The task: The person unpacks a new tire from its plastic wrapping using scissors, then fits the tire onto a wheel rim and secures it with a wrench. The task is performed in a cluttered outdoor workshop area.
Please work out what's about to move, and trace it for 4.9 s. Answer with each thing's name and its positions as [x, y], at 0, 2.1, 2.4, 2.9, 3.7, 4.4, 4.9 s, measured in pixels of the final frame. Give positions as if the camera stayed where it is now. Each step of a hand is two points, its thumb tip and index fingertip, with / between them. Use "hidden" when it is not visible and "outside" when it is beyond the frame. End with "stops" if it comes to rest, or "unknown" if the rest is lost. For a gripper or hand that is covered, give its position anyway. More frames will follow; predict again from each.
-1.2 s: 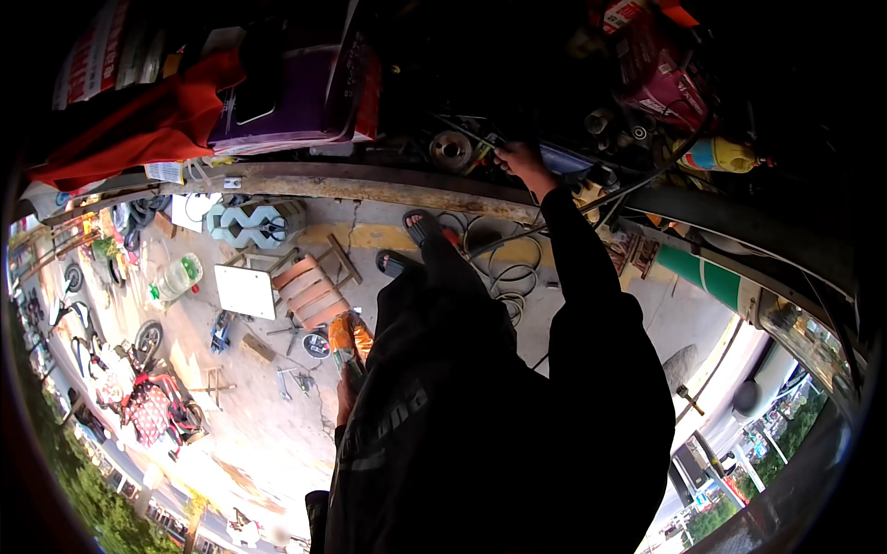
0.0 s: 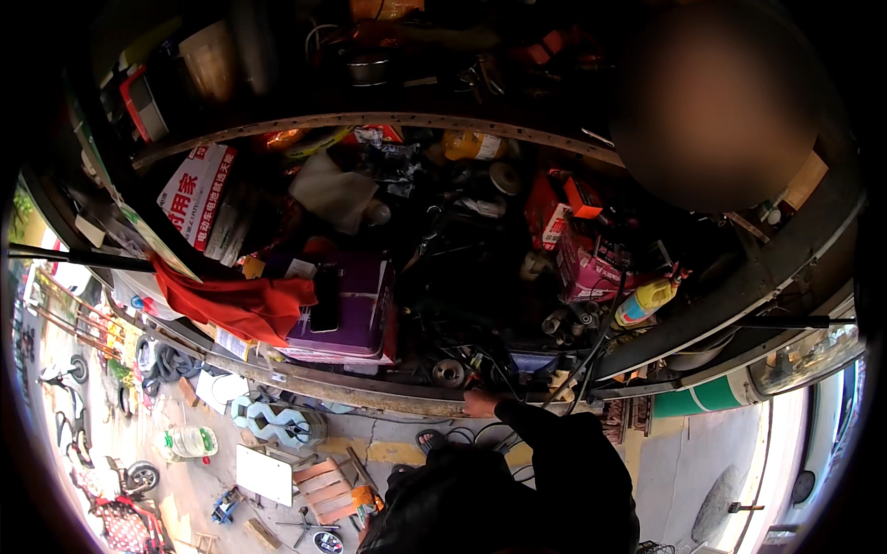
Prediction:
black rubber tire: [364, 501] outside [478, 553] [391, 534] outside outside outside
orange plastic tire wrapping: [364, 499] outside [476, 553] [391, 534] outside outside outside
large black-handled scissors: hidden [284, 454] [284, 454] [293, 422] [338, 450] outside outside
left hand: [365, 481]/[375, 494] outside outside/[485, 550] [396, 539]/[407, 537] outside outside outside
right hand: [465, 413]/[468, 397] [244, 485]/[240, 473] [330, 436]/[327, 422] [310, 419]/[303, 407] [338, 439]/[339, 437] outside outside

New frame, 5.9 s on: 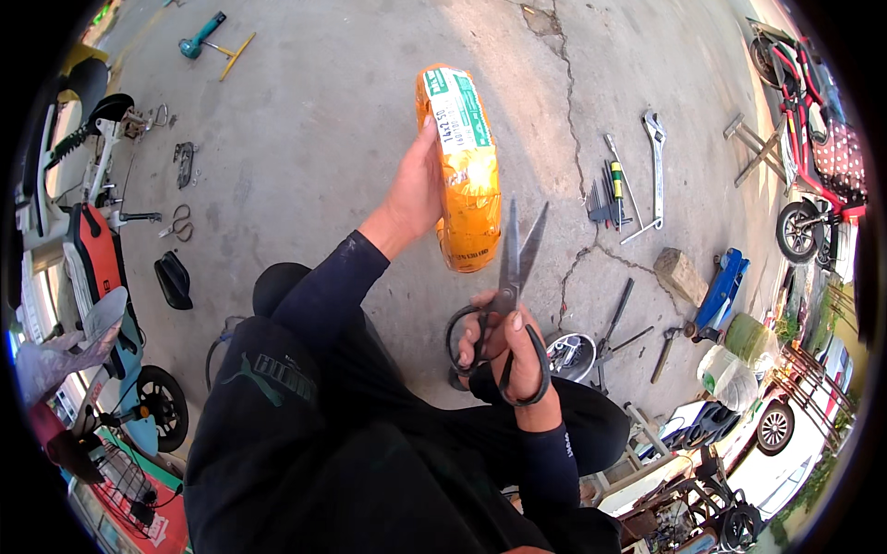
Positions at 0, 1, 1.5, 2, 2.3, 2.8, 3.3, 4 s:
black rubber tire: [460, 166] [385, 201] [363, 152] [401, 161] [407, 153] [407, 155] [402, 200] [424, 205]
orange plastic tire wrapping: [462, 163] [385, 201] [363, 152] [401, 161] [407, 153] [407, 155] [402, 200] [425, 201]
large black-handled scissors: [506, 307] [481, 200] [458, 206] [443, 260] [431, 237] [441, 236] [443, 281] [466, 267]
left hand: [428, 119]/[475, 125] [342, 200]/[336, 157] [324, 133]/[374, 125] [369, 134]/[415, 132] [385, 151]/[430, 159] [384, 199]/[435, 207] [351, 169]/[425, 167] [398, 184]/[452, 191]
right hand: [521, 308]/[478, 297] [453, 195]/[480, 176] [444, 198]/[421, 195] [471, 245]/[410, 265] [464, 215]/[399, 240] [470, 200]/[407, 235] [464, 258]/[420, 298] [483, 237]/[439, 277]

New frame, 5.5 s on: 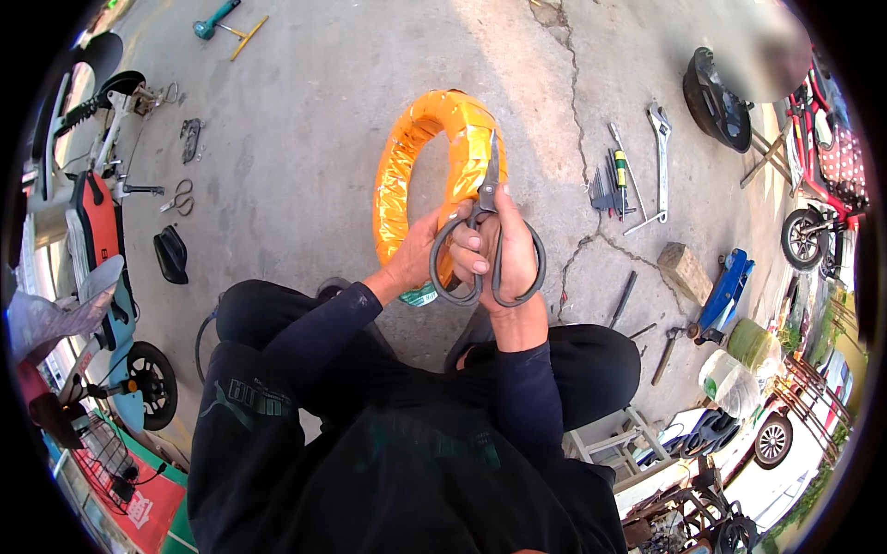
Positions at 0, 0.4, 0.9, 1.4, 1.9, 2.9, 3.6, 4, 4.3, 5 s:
black rubber tire: [438, 180] [431, 178] [420, 200] [422, 192] [415, 223] [431, 215] [411, 194] [415, 211] [429, 172] [416, 197]
orange plastic tire wrapping: [446, 169] [436, 174] [423, 200] [428, 195] [416, 230] [434, 219] [405, 201] [414, 215] [424, 177] [414, 201]
large black-handled scissors: [486, 222] [475, 244] [459, 253] [469, 241] [455, 281] [476, 255] [479, 244] [455, 273] [475, 233] [455, 275]
left hand: [460, 209]/[473, 196] [430, 199]/[461, 211] [387, 138]/[453, 147] [416, 149]/[466, 166] [391, 147]/[452, 159] [415, 186]/[478, 195] [432, 166]/[472, 165] [383, 159]/[455, 166] [419, 151]/[468, 171] [389, 139]/[444, 154]
right hand: [510, 187]/[459, 214] [503, 213]/[446, 241] [481, 224]/[431, 263] [494, 208]/[438, 240] [472, 249]/[432, 289] [502, 222]/[447, 253] [507, 203]/[456, 228] [479, 233]/[430, 274] [498, 207]/[445, 239] [470, 251]/[426, 292]

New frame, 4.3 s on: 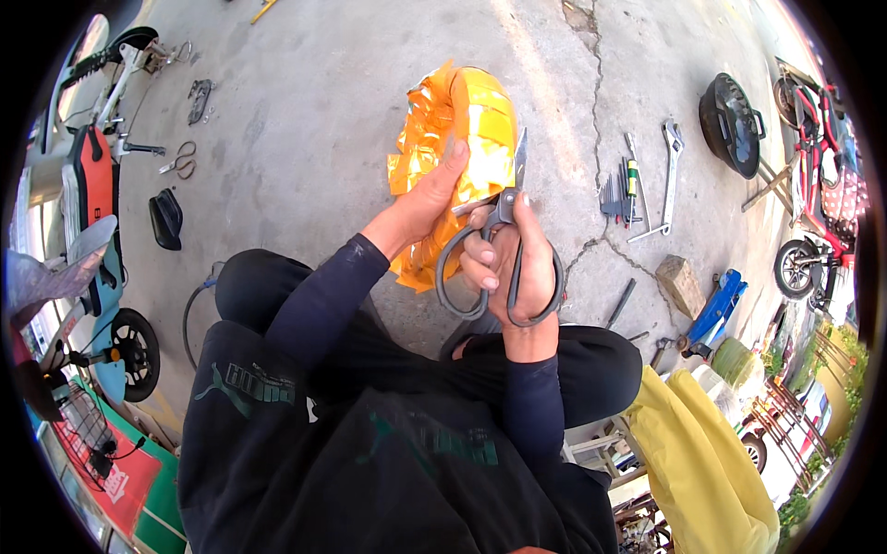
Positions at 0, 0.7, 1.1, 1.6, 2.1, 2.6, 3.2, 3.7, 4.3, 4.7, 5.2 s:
black rubber tire: [460, 159] [444, 183] [452, 173] [442, 177] [456, 180] [465, 199] [448, 194] [447, 194] [471, 205] [470, 207] [481, 177]
orange plastic tire wrapping: [455, 163] [441, 187] [449, 175] [439, 180] [457, 159] [460, 184] [446, 191] [445, 191] [467, 200] [464, 210] [476, 175]
large black-handled scissors: [504, 226] [481, 265] [487, 248] [482, 253] [491, 234] [505, 266] [486, 285] [485, 288] [504, 278] [503, 290] [500, 273]
left hand: [455, 137]/[497, 164] [426, 120]/[475, 144] [430, 119]/[480, 140] [420, 116]/[471, 138] [449, 157]/[483, 175] [452, 193]/[484, 200] [425, 150]/[472, 164] [422, 159]/[469, 171] [449, 213]/[482, 214] [470, 176]/[493, 185] [469, 172]/[491, 174]
right hand: [530, 202]/[474, 228] [499, 243]/[448, 280] [506, 218]/[453, 248] [494, 222]/[450, 245] [518, 203]/[452, 213] [524, 235]/[464, 260] [507, 265]/[442, 294] [504, 268]/[440, 298] [523, 248]/[461, 278] [519, 263]/[456, 287] [520, 253]/[456, 268]

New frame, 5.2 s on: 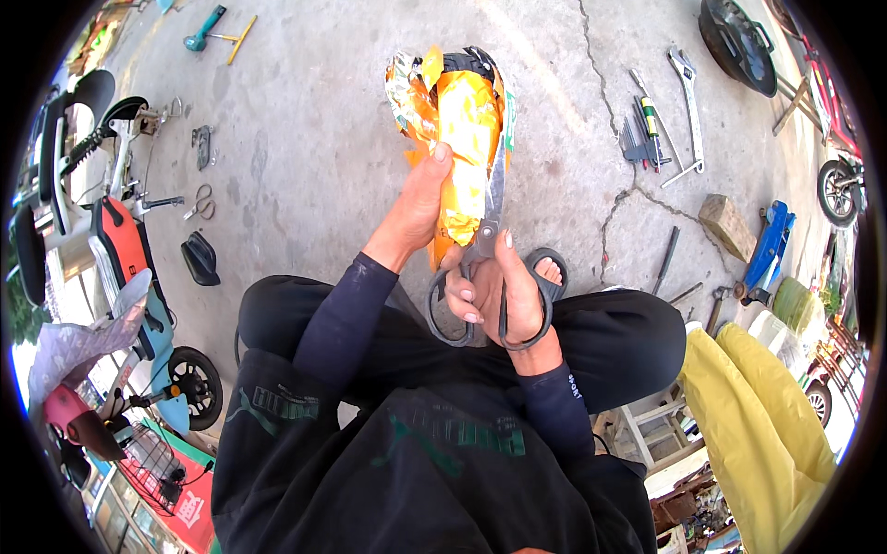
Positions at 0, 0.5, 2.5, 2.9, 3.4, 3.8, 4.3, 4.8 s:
black rubber tire: [463, 150] [470, 167] [468, 175] [438, 168] [406, 178] [397, 177] [386, 163] [395, 148]
orange plastic tire wrapping: [457, 150] [464, 173] [452, 174] [434, 168] [402, 182] [416, 177] [410, 177] [402, 188]
large black-handled scissors: [486, 249] [507, 277] [515, 201] [544, 176] stops
left hand: [443, 148]/[478, 144] [444, 154]/[485, 150] [450, 191]/[479, 174] [409, 152]/[444, 147] [383, 148]/[359, 111] [382, 133]/[380, 90] [391, 134]/[363, 74] [364, 124]/[350, 63]
right hand: [515, 222]/[449, 253] [535, 256]/[459, 293] [544, 165]/[482, 201] [534, 165]/[550, 164] [434, 124]/[429, 123] [396, 104]/[402, 105] [406, 125]/[414, 115] [419, 149]/[417, 135]

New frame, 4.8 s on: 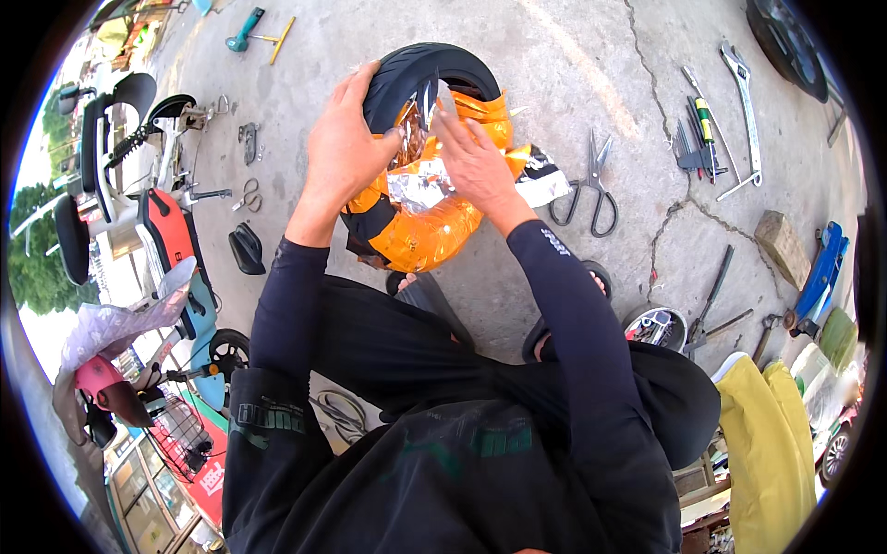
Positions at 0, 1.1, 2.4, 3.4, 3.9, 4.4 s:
black rubber tire: [423, 152] [437, 165] [427, 197] [420, 186] stops
orange plastic tire wrapping: [441, 191] [455, 220] [424, 251] [386, 269] [393, 266] [402, 275]
left hand: [390, 127]/[371, 66] [401, 182]/[380, 116] [392, 217]/[359, 169] [373, 224]/[349, 163] [373, 242]/[313, 168] [372, 254]/[327, 171]
right hand: [458, 151]/[456, 136] [427, 212]/[461, 187] [407, 231]/[400, 210] [400, 193]/[363, 214] [367, 224]/[355, 234] [359, 235]/[349, 238]

